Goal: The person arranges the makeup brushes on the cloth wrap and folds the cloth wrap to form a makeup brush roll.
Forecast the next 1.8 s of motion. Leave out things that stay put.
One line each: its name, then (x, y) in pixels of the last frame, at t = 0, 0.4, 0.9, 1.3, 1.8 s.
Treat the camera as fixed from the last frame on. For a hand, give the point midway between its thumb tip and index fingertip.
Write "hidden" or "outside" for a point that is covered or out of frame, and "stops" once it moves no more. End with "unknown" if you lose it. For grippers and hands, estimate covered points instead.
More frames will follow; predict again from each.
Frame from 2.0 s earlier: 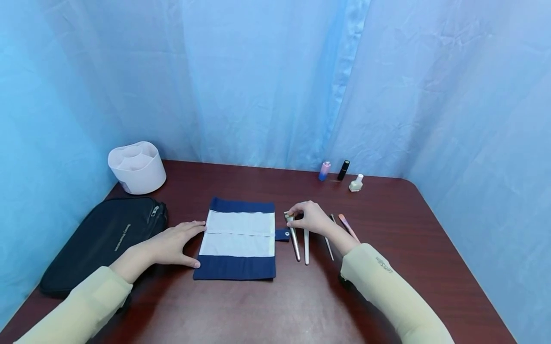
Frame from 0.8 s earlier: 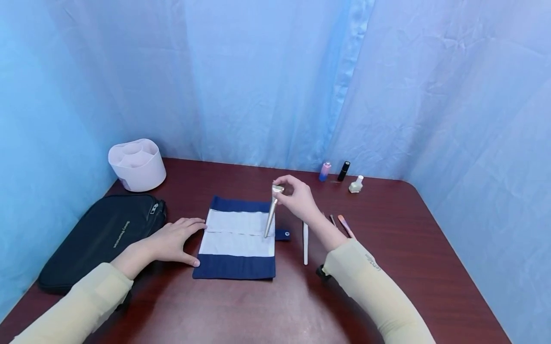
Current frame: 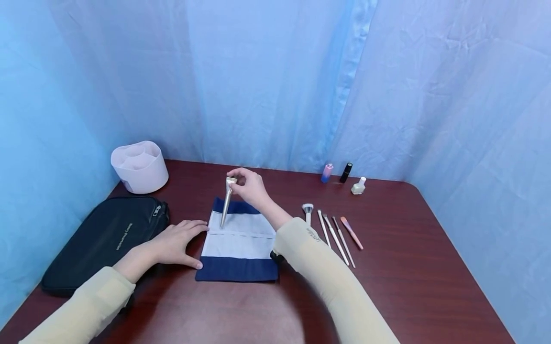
gold angled makeup brush: (226, 203) (222, 206) (220, 223) (217, 235) (216, 240)
right hand: (233, 180) (230, 185) (230, 201) (224, 215) (227, 219)

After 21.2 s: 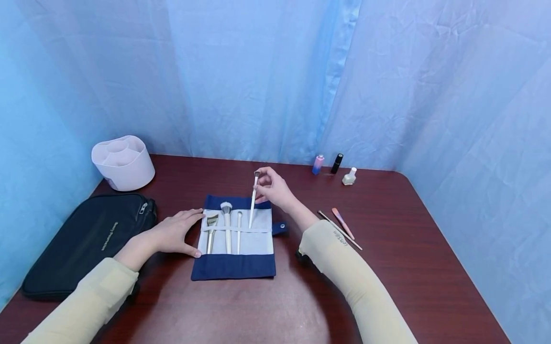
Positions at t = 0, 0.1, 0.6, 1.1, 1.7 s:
slim white makeup brush with brown tip: (253, 201) (253, 203) (250, 221) (249, 233) (249, 238)
right hand: (260, 180) (259, 182) (255, 198) (253, 214) (260, 209)

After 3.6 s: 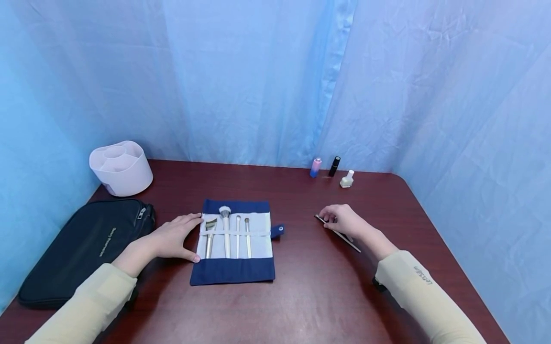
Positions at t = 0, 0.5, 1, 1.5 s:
thin gold makeup brush with dark tip: (337, 233) (333, 234) (323, 226) (304, 206)
right hand: (326, 220) (319, 220) (307, 215) (296, 194)

